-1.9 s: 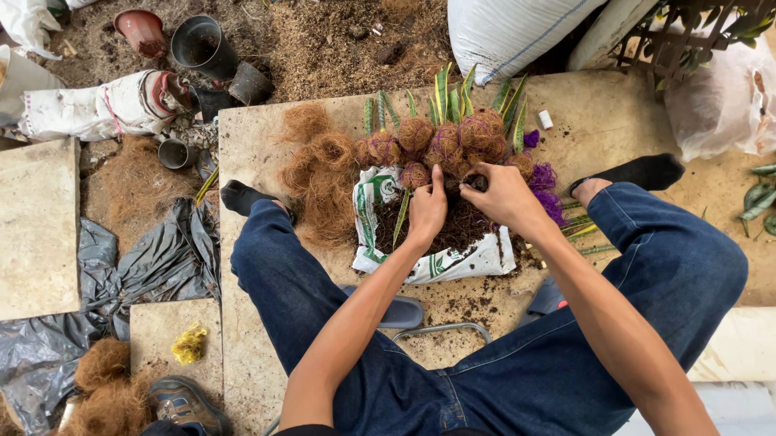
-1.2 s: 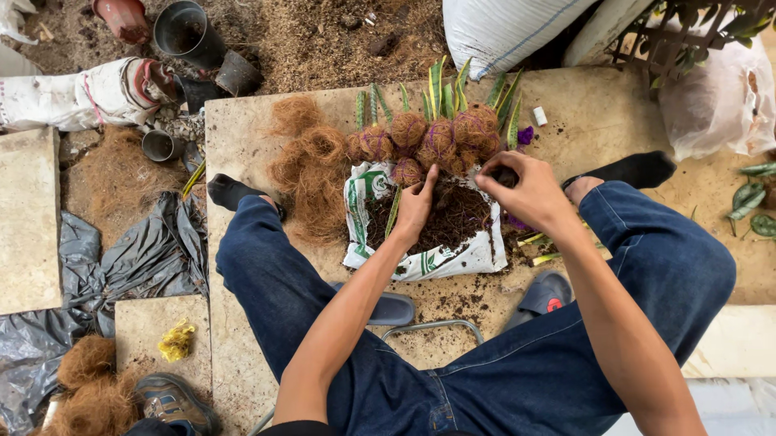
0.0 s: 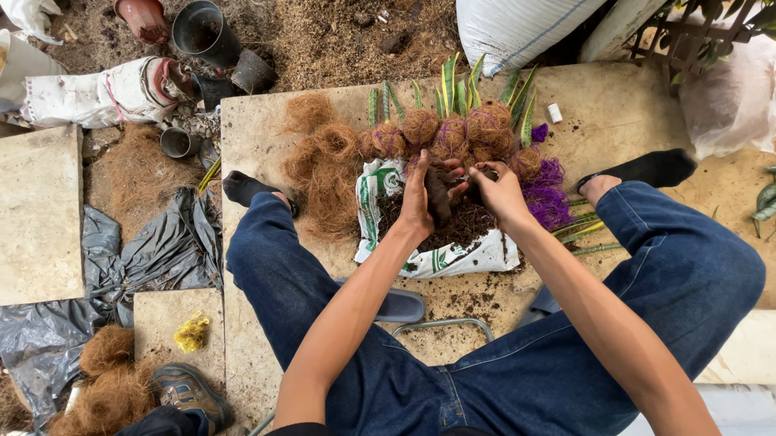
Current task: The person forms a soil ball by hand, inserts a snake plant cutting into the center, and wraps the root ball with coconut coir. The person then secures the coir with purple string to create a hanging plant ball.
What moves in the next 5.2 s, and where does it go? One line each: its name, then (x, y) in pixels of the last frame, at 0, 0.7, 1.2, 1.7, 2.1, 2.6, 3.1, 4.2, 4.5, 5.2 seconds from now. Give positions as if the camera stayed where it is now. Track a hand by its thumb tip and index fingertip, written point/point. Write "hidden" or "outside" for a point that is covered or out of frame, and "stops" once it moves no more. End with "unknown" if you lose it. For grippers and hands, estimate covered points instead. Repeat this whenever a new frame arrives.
dark soil ball: (438, 195) (469, 191) (472, 198) (457, 194) (443, 187) (437, 190) (435, 182) stops
left hand: (421, 154)/(447, 159) (455, 164)/(472, 165) (470, 185)/(475, 178) (460, 168)/(460, 166) (448, 159)/(443, 173) (406, 170)/(448, 169) (413, 151)/(446, 151) (413, 147)/(432, 155) stops
right hand: (472, 168)/(476, 166) (502, 166)/(458, 178) (490, 171)/(468, 182) (491, 153)/(447, 170) (488, 145)/(452, 160) (422, 185)/(430, 168) (445, 151)/(443, 132) (449, 159)/(437, 155) (426, 176)/(425, 165) (424, 180)/(425, 176)

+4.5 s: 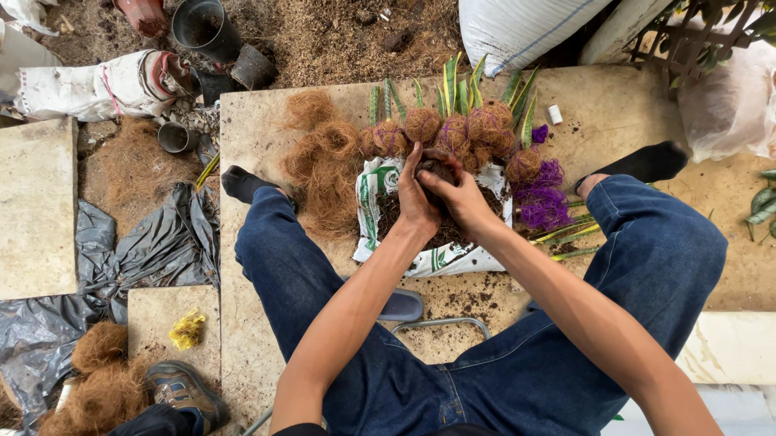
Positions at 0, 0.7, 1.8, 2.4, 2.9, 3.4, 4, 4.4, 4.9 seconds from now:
left hand: (416, 145)/(438, 158) (413, 149)/(435, 159) (408, 143)/(448, 133) (399, 145)/(443, 133) (405, 141)/(452, 130) (402, 145)/(446, 134) (403, 145)/(447, 136) (405, 140)/(452, 129) (416, 146)/(452, 133)
right hand: (429, 175)/(427, 164) (426, 179)/(426, 175) (432, 175)/(430, 165) (428, 184)/(430, 169) (430, 173)/(433, 166) (434, 174)/(433, 163) (427, 179)/(427, 165) (437, 167)/(436, 160) (454, 154)/(430, 167)

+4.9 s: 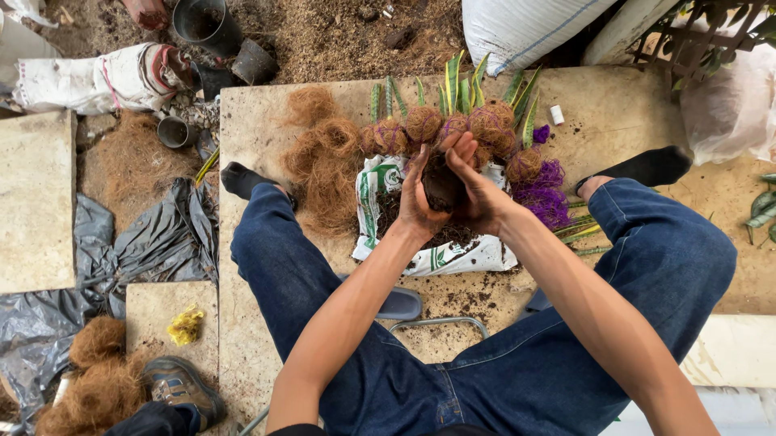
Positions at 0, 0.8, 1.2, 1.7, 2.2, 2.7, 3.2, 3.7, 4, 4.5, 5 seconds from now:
dark soil ball: (443, 183) (445, 174) (450, 175) (447, 182) (449, 174) (434, 167) (440, 169) (448, 170) (452, 177) (452, 173) (455, 182)
left hand: (420, 146)/(457, 133) (419, 143)/(459, 131) (431, 140)/(469, 134) (429, 138)/(473, 135) (412, 141)/(467, 133) (406, 132)/(442, 117) (416, 134)/(438, 133) (420, 134)/(446, 137) (432, 141)/(458, 145) (427, 139)/(457, 140) (439, 148)/(459, 146)
right hand: (459, 155)/(434, 167) (438, 168)/(437, 165) (483, 137)/(448, 149) (446, 159)/(442, 160) (441, 165)/(440, 159) (466, 157)/(437, 146) (462, 199)/(433, 160) (444, 199)/(434, 171) (469, 217)/(435, 170) (451, 195)/(442, 169) (460, 192)/(449, 163)

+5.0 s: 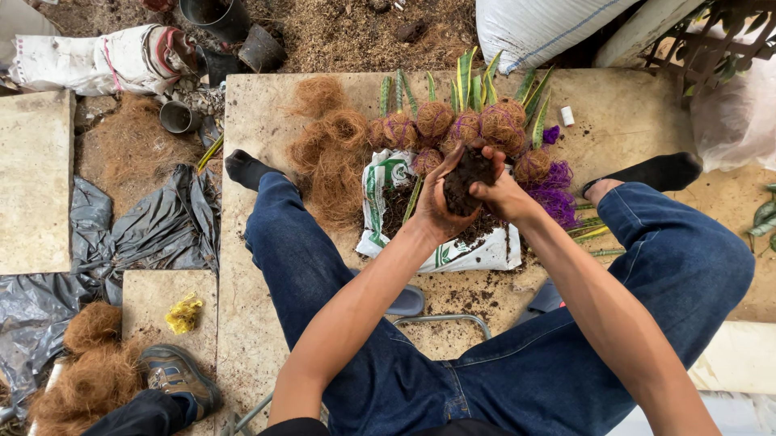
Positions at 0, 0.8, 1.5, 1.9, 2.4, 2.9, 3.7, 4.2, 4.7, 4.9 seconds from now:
dark soil ball: (467, 180) (466, 181) (465, 178) (463, 170) (455, 164) (454, 162) (464, 165) (465, 166) (461, 181) (458, 182)
left hand: (453, 146)/(474, 145) (445, 138)/(484, 131) (427, 136)/(485, 138) (416, 136)/(475, 132) (406, 141)/(460, 131) (398, 137)/(461, 122) (426, 140)/(477, 133) (426, 141)/(472, 135) (435, 148)/(470, 148) (439, 151)/(470, 155)
right hand: (472, 191)/(460, 161) (475, 145)/(459, 143) (467, 154)/(459, 157) (459, 159)/(458, 155) (440, 178)/(449, 153) (442, 176)/(445, 158) (453, 168)/(458, 158) (458, 161)/(457, 161) (461, 163)/(454, 167) (456, 166)/(450, 174)

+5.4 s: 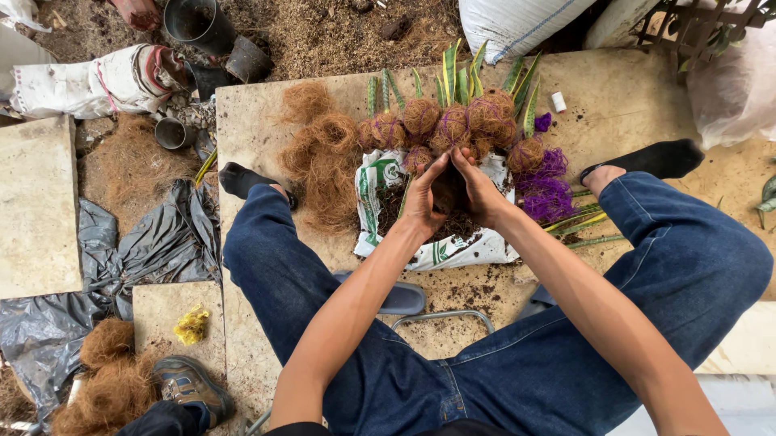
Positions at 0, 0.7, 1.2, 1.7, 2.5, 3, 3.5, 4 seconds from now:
dark soil ball: (449, 189) (448, 181) (450, 177) (443, 181) (450, 201) (444, 190) (435, 179) (442, 180)
left hand: (444, 158)/(458, 151) (410, 148)/(458, 146) (432, 147)/(447, 126) (399, 142)/(448, 130) (419, 153)/(458, 173) (410, 145)/(463, 159) (408, 143)/(442, 149) (414, 150)/(440, 153)
right hand: (458, 150)/(434, 161) (444, 164)/(444, 168) (439, 179)/(438, 163) (456, 153)/(439, 155) (449, 169)/(445, 165) (467, 150)/(466, 133) (460, 154)/(458, 127) (463, 148)/(438, 159)

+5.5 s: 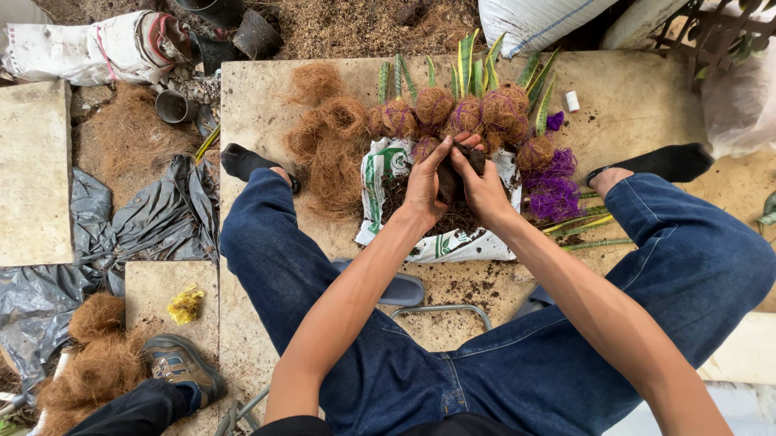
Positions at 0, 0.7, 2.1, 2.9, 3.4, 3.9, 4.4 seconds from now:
dark soil ball: (457, 173) (459, 169) (461, 169) (436, 161) (411, 181) (388, 215) (442, 215)
left hand: (446, 137)/(467, 133) (444, 131)/(470, 129) (432, 133)/(475, 133) (410, 138)/(435, 138) (411, 169)/(419, 152) (369, 188)/(392, 201) (430, 195)/(439, 199)
right hand: (456, 151)/(447, 157) (501, 138)/(431, 146) (457, 157)/(452, 152) (465, 155)/(449, 167) (494, 149)/(460, 167) (463, 184)/(436, 205) (481, 220)/(485, 212)

